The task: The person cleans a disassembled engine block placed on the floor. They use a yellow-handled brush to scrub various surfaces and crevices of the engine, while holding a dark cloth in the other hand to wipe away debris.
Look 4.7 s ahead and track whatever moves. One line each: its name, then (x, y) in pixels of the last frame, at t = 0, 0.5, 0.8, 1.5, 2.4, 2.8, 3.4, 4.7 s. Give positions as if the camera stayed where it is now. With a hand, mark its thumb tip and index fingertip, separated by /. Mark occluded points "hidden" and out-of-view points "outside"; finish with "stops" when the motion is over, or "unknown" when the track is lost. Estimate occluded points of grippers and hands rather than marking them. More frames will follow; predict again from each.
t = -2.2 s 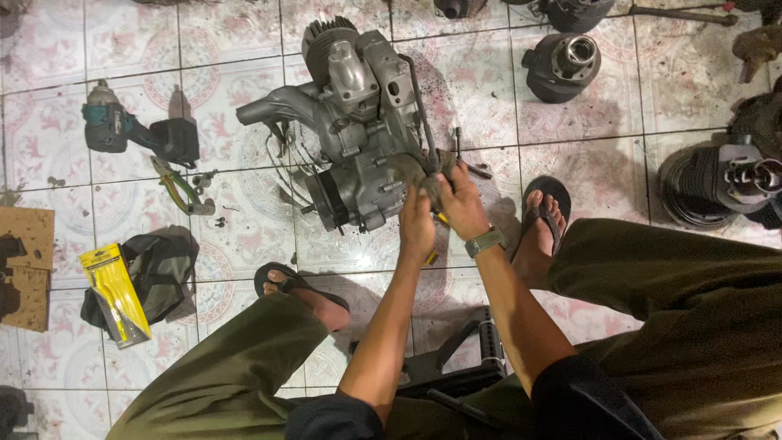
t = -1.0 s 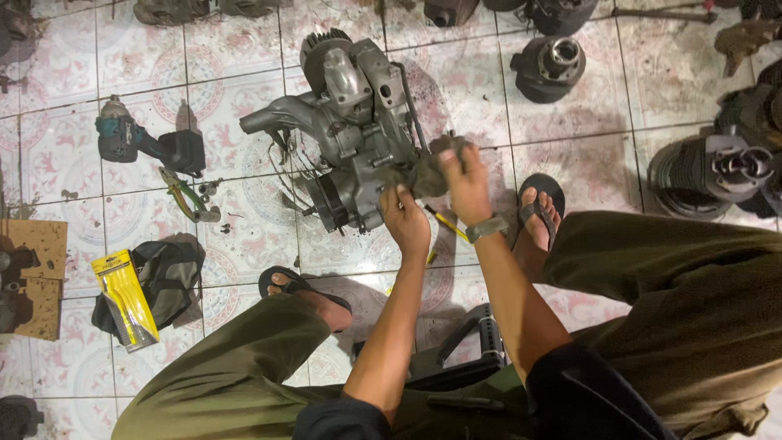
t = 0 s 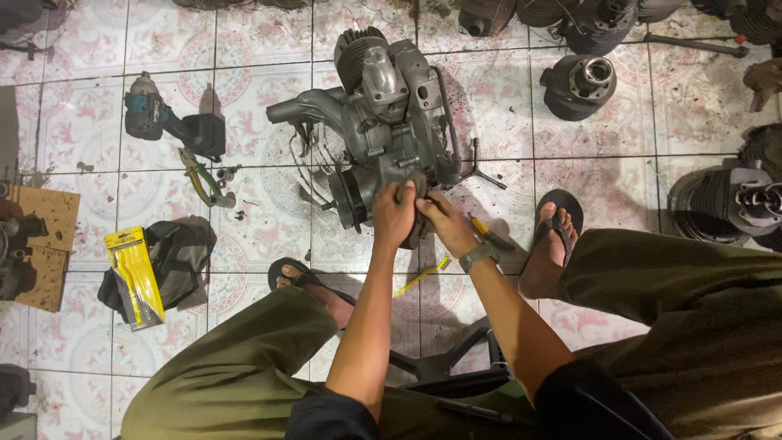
dark cleaning cloth: (417, 202) (415, 175) (399, 143) (416, 133) (412, 150) (414, 165) (416, 193) (403, 159)
left hand: (412, 182)/(407, 187) (423, 175)/(414, 169) (403, 146)/(393, 139) (422, 126)/(414, 120) (421, 152)/(413, 143) (417, 162)/(409, 153) (412, 169)/(411, 169) (399, 154)/(386, 147)
right hand: (410, 199)/(414, 192) (419, 195)/(414, 176) (421, 191)/(420, 184) (430, 196)/(431, 182) (461, 191)/(457, 179) (425, 209)/(421, 190) (418, 209)/(417, 205) (427, 196)/(426, 195)

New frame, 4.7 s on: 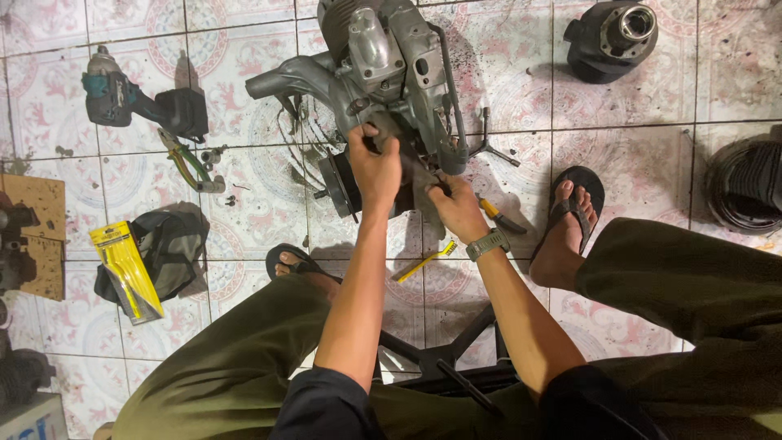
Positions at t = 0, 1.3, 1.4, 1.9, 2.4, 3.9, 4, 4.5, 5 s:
dark cleaning cloth: (397, 147) (424, 190) (423, 189) (417, 179) (421, 195) (425, 194) (426, 194) (425, 182) (429, 185)
left hand: (392, 141)/(377, 133) (432, 150)/(416, 140) (431, 142)/(412, 143) (415, 154)/(403, 142) (397, 150)/(399, 159) (415, 157)/(414, 156) (433, 144)/(402, 107) (432, 141)/(415, 118) (436, 135)/(418, 116)
right hand: (426, 186)/(426, 182) (434, 189)/(431, 180) (431, 188)/(429, 182) (432, 192)/(430, 185) (426, 195)/(424, 187) (432, 197)/(429, 185) (434, 195)/(431, 183) (440, 195)/(434, 187) (439, 192)/(437, 188)

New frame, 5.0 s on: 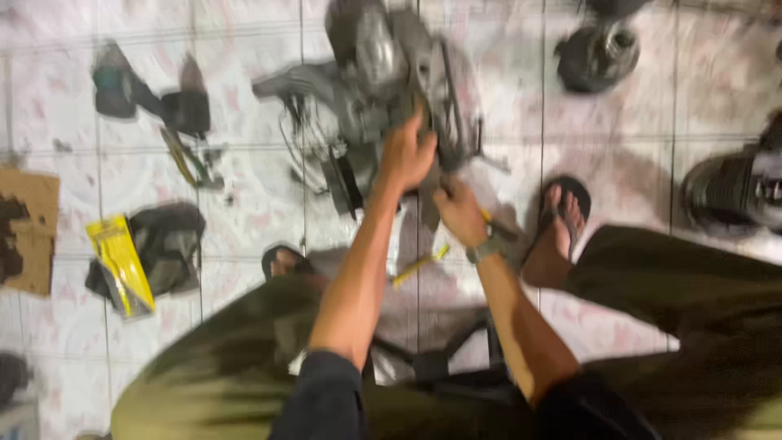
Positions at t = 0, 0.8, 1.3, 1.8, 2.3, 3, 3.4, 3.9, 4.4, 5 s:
dark cleaning cloth: (428, 183) (406, 215) (424, 210) (402, 194) (383, 186) (386, 183) (367, 182) (358, 182) (355, 138) (369, 143)
yellow and black handled cleaning tool: (494, 221) (494, 221) (494, 221) (494, 221) (494, 221) (494, 221) (494, 221) (481, 220) (437, 189) (426, 174)
left hand: (436, 135)/(419, 118) (413, 204)/(407, 208) (408, 191)/(411, 203) (394, 187)/(386, 184) (370, 181)/(359, 176) (372, 180)/(360, 176) (338, 167)/(347, 164) (339, 162)/(337, 170) (367, 133)/(338, 124) (399, 155)/(355, 119)
right hand: (437, 191)/(435, 188) (413, 192)/(408, 192) (427, 184)/(428, 184) (408, 189)/(417, 155) (392, 187)/(403, 145) (411, 179)/(407, 139) (441, 215)/(445, 214) (480, 231)/(492, 213) (430, 192)/(438, 185) (419, 174)/(425, 169)

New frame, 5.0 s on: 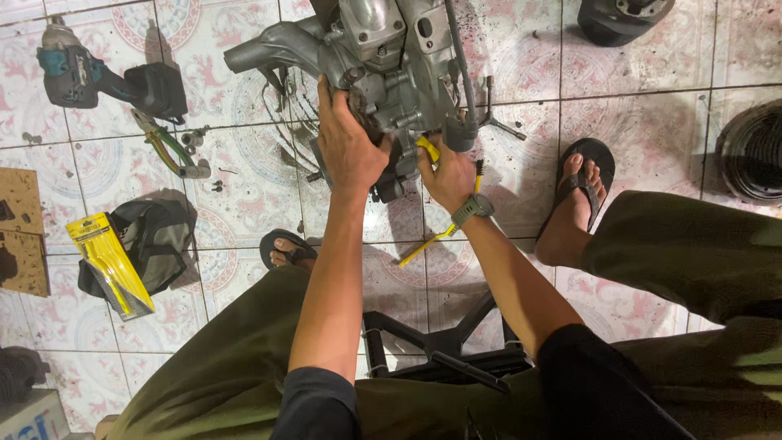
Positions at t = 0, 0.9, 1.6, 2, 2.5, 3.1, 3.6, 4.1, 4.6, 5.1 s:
dark cleaning cloth: (363, 120) (381, 169) (397, 187) (355, 116) (368, 119) stops
yellow and black handled cleaning tool: (430, 150) (434, 199) (432, 209) (435, 155) (431, 149) (430, 145) (432, 149) (432, 146) (431, 141) (430, 139)
left hand: (399, 132)/(345, 93) (358, 153)/(366, 139) (407, 158)/(401, 160) (358, 121)/(334, 99) (414, 145)/(339, 91) (408, 136)/(341, 92) (420, 138)/(339, 96) (418, 138)/(340, 96) (415, 132)/(340, 95) (413, 133)/(339, 96)
right hand: (422, 151)/(428, 145) (419, 168)/(409, 177) (411, 170)/(408, 190) (431, 155)/(429, 157) (425, 153)/(429, 142) (423, 150)/(431, 139) (425, 156)/(432, 142) (427, 151)/(438, 131) (427, 144)/(438, 135) (426, 141)/(436, 136)

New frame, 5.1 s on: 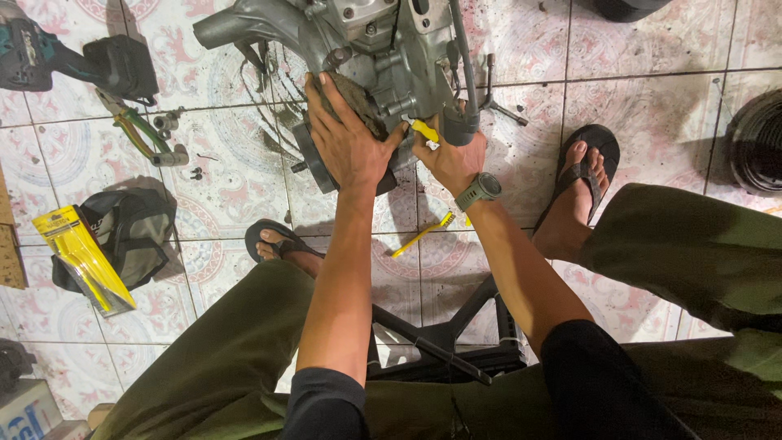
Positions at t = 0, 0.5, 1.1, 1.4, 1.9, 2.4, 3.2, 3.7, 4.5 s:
yellow and black handled cleaning tool: (425, 131) (424, 130) (423, 131) (424, 131) (436, 154) (423, 141) (421, 146) (418, 143) (410, 180)
left hand: (406, 120)/(322, 80) (408, 114)/(323, 80) (406, 113)/(325, 82) (408, 116)/(323, 78) (403, 112)/(323, 80) (396, 125)/(322, 77) (395, 128)/(321, 77) (393, 127)/(321, 77) (367, 122)/(319, 73)
right hand: (420, 129)/(431, 124) (417, 130)/(426, 126) (413, 134)/(424, 123) (413, 134)/(428, 120) (429, 154)/(440, 155) (413, 134)/(418, 135) (418, 127)/(422, 147) (407, 130)/(414, 135) (410, 130)/(415, 143)

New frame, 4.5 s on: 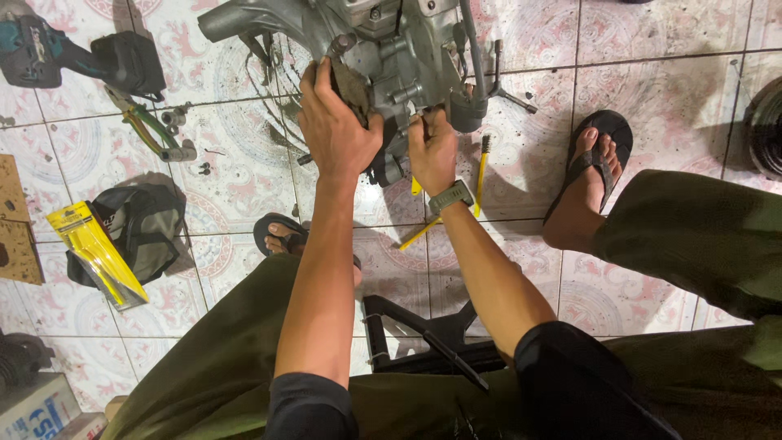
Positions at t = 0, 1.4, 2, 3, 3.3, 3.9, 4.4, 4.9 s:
yellow and black handled cleaning tool: (418, 171) (387, 176) (388, 176) (412, 157) (419, 159) (441, 172) (453, 175) (455, 178)
left hand: (374, 113)/(325, 62) (373, 96)/(328, 67) (374, 99)/(327, 68) (374, 99)/(326, 65) (399, 102)/(326, 67) (416, 101)/(325, 68) (411, 109)/(324, 72) (408, 108)/(329, 73)
right hand: (417, 119)/(423, 133) (409, 132)/(411, 135) (409, 124)/(410, 128) (413, 114)/(420, 129) (425, 121)/(419, 124) (447, 132)/(446, 134) (458, 135)/(463, 144) (462, 135)/(467, 143)

